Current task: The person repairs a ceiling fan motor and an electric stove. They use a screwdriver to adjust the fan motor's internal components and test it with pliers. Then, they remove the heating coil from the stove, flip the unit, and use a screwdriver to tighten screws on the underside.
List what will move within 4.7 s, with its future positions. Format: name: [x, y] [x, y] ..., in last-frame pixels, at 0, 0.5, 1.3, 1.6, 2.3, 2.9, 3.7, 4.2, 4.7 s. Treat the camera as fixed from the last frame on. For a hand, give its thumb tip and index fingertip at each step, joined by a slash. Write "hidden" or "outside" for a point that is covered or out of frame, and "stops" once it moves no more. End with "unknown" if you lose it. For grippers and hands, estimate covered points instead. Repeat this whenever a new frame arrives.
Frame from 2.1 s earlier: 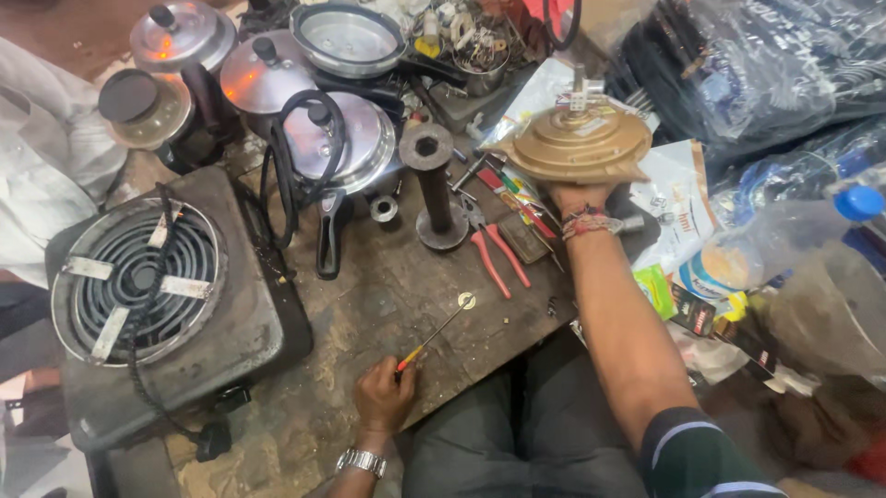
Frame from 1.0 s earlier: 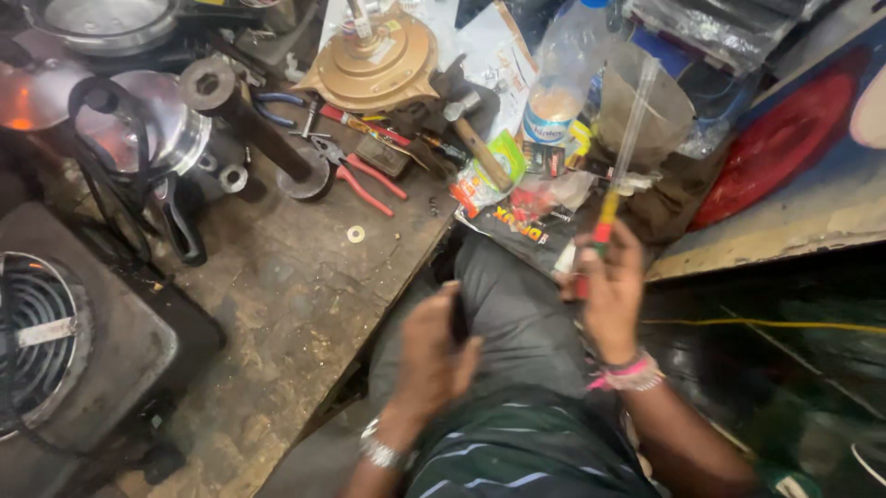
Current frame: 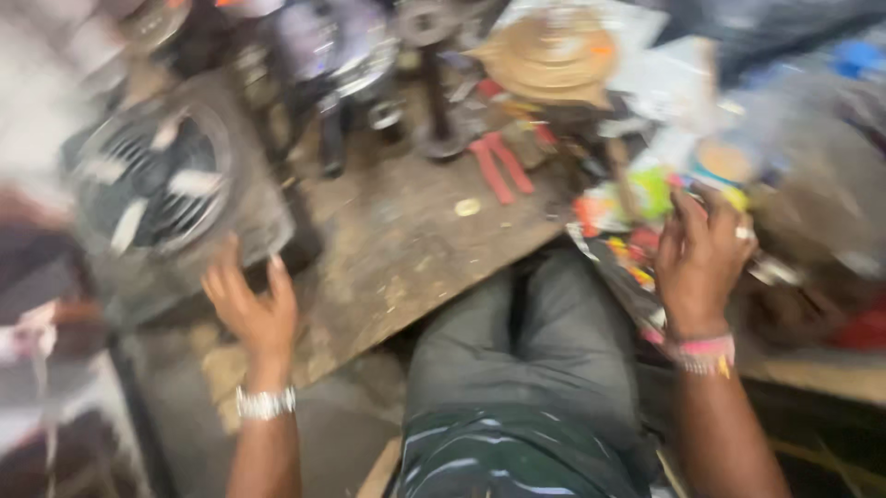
red and yellow screwdriver: [773, 222] [670, 189] stops
square electric coil stove: [180, 201] [183, 198] [277, 287] [344, 288] [415, 241] stops
metal pan support ring with four tabs: [152, 183] [152, 183] [245, 272] [317, 273] [396, 244] [384, 247] [385, 249] [227, 177] [200, 211]
left hand: [272, 255]/[230, 234] [83, 253]/[62, 264] [217, 376]/[239, 376] [325, 384]/[348, 381] [477, 327]/[487, 324] [332, 291]/[321, 275] [430, 332]/[429, 324] [144, 145]/[128, 132] [234, 233]/[229, 216]
right hand: [660, 225]/[664, 196] [307, 256]/[319, 237] [401, 276]/[391, 246] [467, 230]/[457, 216] [535, 250]/[540, 216] [556, 346]/[532, 331] [481, 424]/[473, 408] [461, 449]/[448, 432] [461, 438]/[451, 423]

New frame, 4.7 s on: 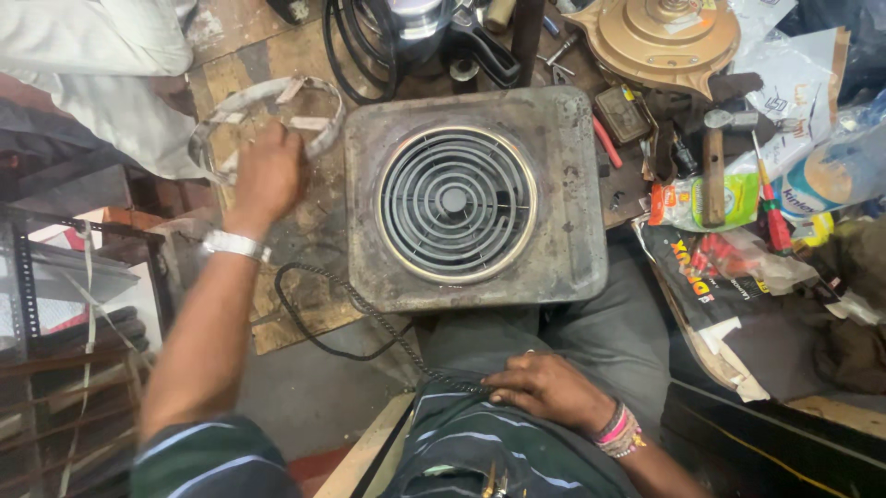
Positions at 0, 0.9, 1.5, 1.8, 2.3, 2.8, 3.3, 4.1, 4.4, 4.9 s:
square electric coil stove: [473, 201] [473, 201] [473, 201] [473, 201] [473, 178] [463, 181] [430, 134] [458, 190] [454, 195] [440, 185]
black rubber stove foot: hidden hidden hidden hidden hidden hidden hidden [608, 180] [588, 204] [588, 204]
left hand: [297, 159]/[295, 141] [574, 180]/[571, 173] [601, 85]/[599, 71] [490, 270]/[521, 244] [348, 150]/[356, 159] [299, 104]/[323, 106] [206, 55]/[255, 48] [382, 120]/[367, 102] [410, 122]/[397, 91] [430, 181]/[430, 169]
right hand: [497, 400]/[488, 384] [668, 317]/[614, 283] [735, 221]/[702, 191] [740, 316]/[703, 291] [603, 181]/[594, 191] [598, 204]/[595, 185] [622, 187]/[634, 134] [553, 272]/[533, 264] [544, 301]/[513, 270] [745, 167]/[759, 155]

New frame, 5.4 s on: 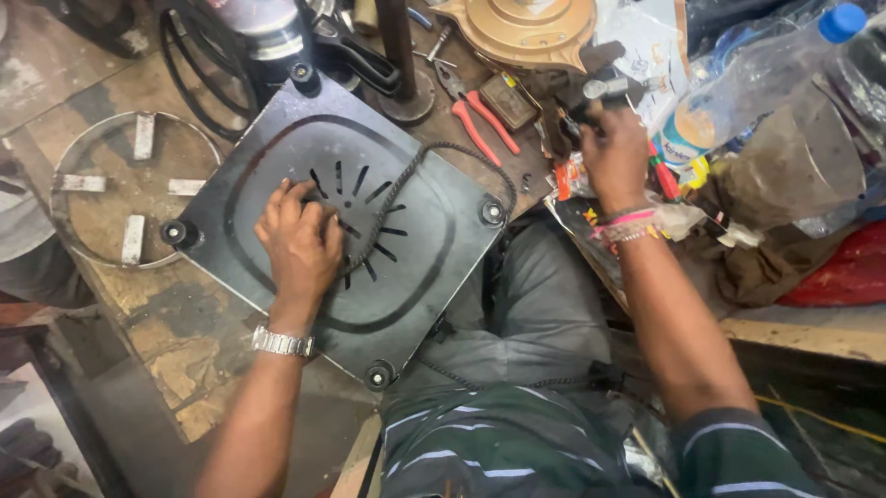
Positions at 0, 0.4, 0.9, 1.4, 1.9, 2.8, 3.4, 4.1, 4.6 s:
small oil bottle with red cap: [365, 14] [365, 14] outside outside outside [384, 223] [383, 224] [395, 215] [517, 45]
left hand: [335, 222]/[331, 216] [334, 221]/[333, 212] [329, 213]/[327, 201] [337, 213]/[333, 203] [336, 217]/[329, 204] [302, 231]/[298, 197] [301, 231]/[296, 197] [302, 233]/[297, 199] [300, 227]/[295, 191]
right hand: [584, 130]/[589, 121] [504, 87]/[512, 72] [448, 58]/[449, 45] outside outside [400, 234]/[398, 200] [398, 236]/[395, 204] [404, 223]/[414, 192] [512, 59]/[538, 17]

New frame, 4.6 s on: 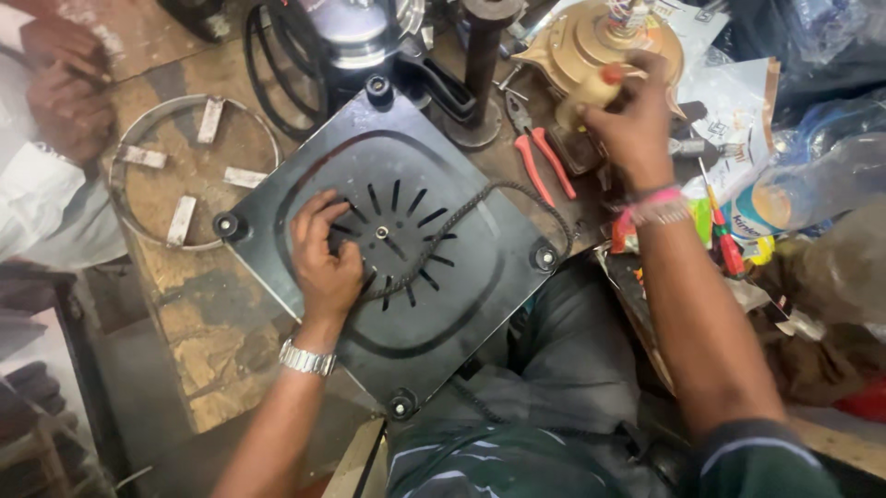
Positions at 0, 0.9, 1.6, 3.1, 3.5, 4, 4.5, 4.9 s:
red and yellow screwdriver: [720, 221] [717, 217] outside [617, 232] [610, 221] [609, 255] [604, 247] [601, 242]
small oil bottle with red cap: [590, 97] [551, 97] stops
left hand: [340, 241]/[343, 207] [341, 233]/[343, 205] [549, 282]/[556, 227] [547, 275]/[559, 240] [578, 267]/[586, 218] [601, 258]/[585, 243] [559, 282]/[562, 227] [562, 277]/[552, 243]
right hand: [581, 108]/[615, 70] [699, 208]/[710, 198] outside [700, 206]/[654, 221] [647, 219]/[665, 190] [647, 271]/[622, 232] [615, 248]/[628, 195] [626, 240]/[643, 190]

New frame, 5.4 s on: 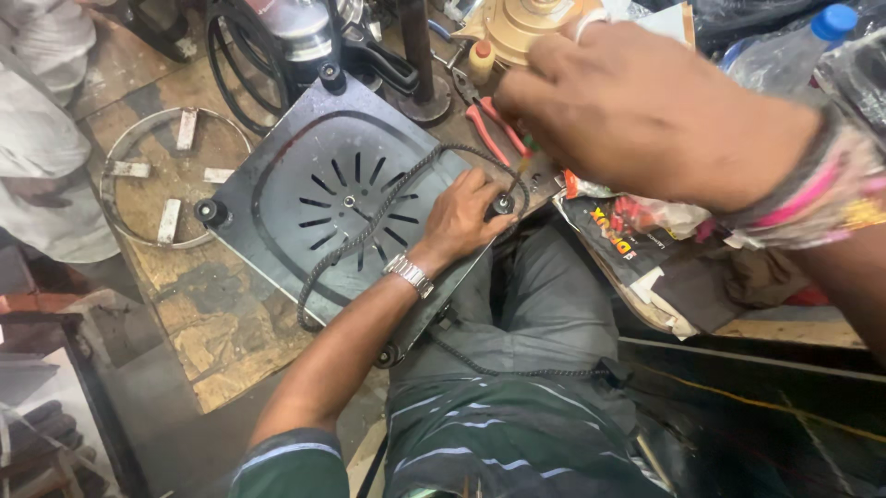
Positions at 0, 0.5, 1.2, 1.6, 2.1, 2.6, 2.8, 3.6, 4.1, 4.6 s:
red and yellow screwdriver: [527, 155] [529, 153] [526, 141] [540, 138] [526, 145] [548, 138] [623, 102] [583, 217] [429, 361] [415, 348]
black rubber stove foot: [503, 203] [502, 199] [506, 199] [508, 197] [499, 188] [509, 201] [424, 165] [211, 285] stops
left hand: [512, 219]/[507, 186] [511, 217]/[504, 187] [514, 216]/[503, 190] [515, 215]/[506, 188] [510, 205]/[499, 178] [517, 214]/[507, 184] [434, 191]/[417, 156] [301, 318]/[277, 296] [393, 380]/[379, 342] [391, 376]/[389, 346]
right hand: [542, 129]/[542, 108] [547, 160]/[523, 116] [540, 162]/[521, 112] [553, 158]/[538, 104] [533, 120]/[554, 87] [568, 133]/[566, 93] [645, 119]/[653, 70] [628, 249]/[634, 206] [471, 370]/[460, 335] [449, 351]/[438, 319]

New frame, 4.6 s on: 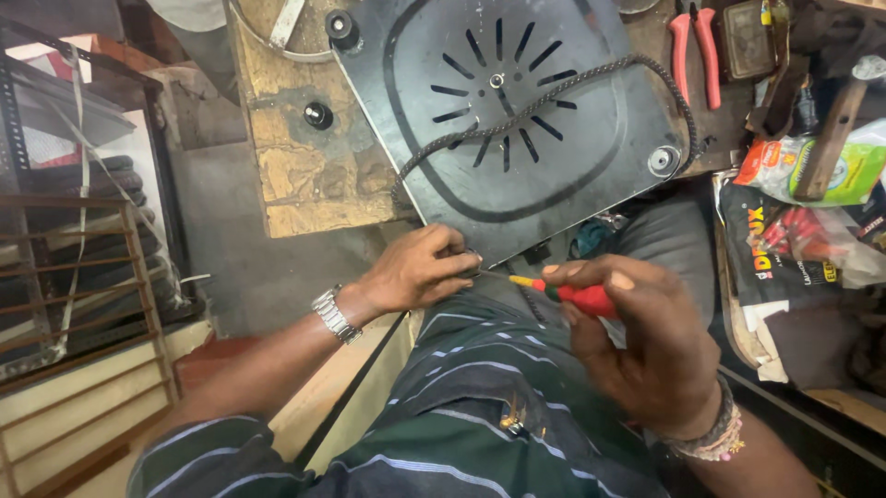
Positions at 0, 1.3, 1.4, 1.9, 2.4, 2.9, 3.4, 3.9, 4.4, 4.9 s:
red and yellow screwdriver: [548, 289] hidden hidden hidden [563, 284] [523, 278] [482, 339] [443, 398] [435, 385] [433, 375]
right hand: [573, 306]/[612, 277] [403, 402]/[398, 382] [394, 396]/[385, 374] [390, 391]/[366, 371] [667, 305]/[614, 309] [647, 314]/[587, 305] [466, 344]/[466, 333] [411, 428]/[435, 397] [404, 399]/[390, 374] [414, 397]/[395, 368]

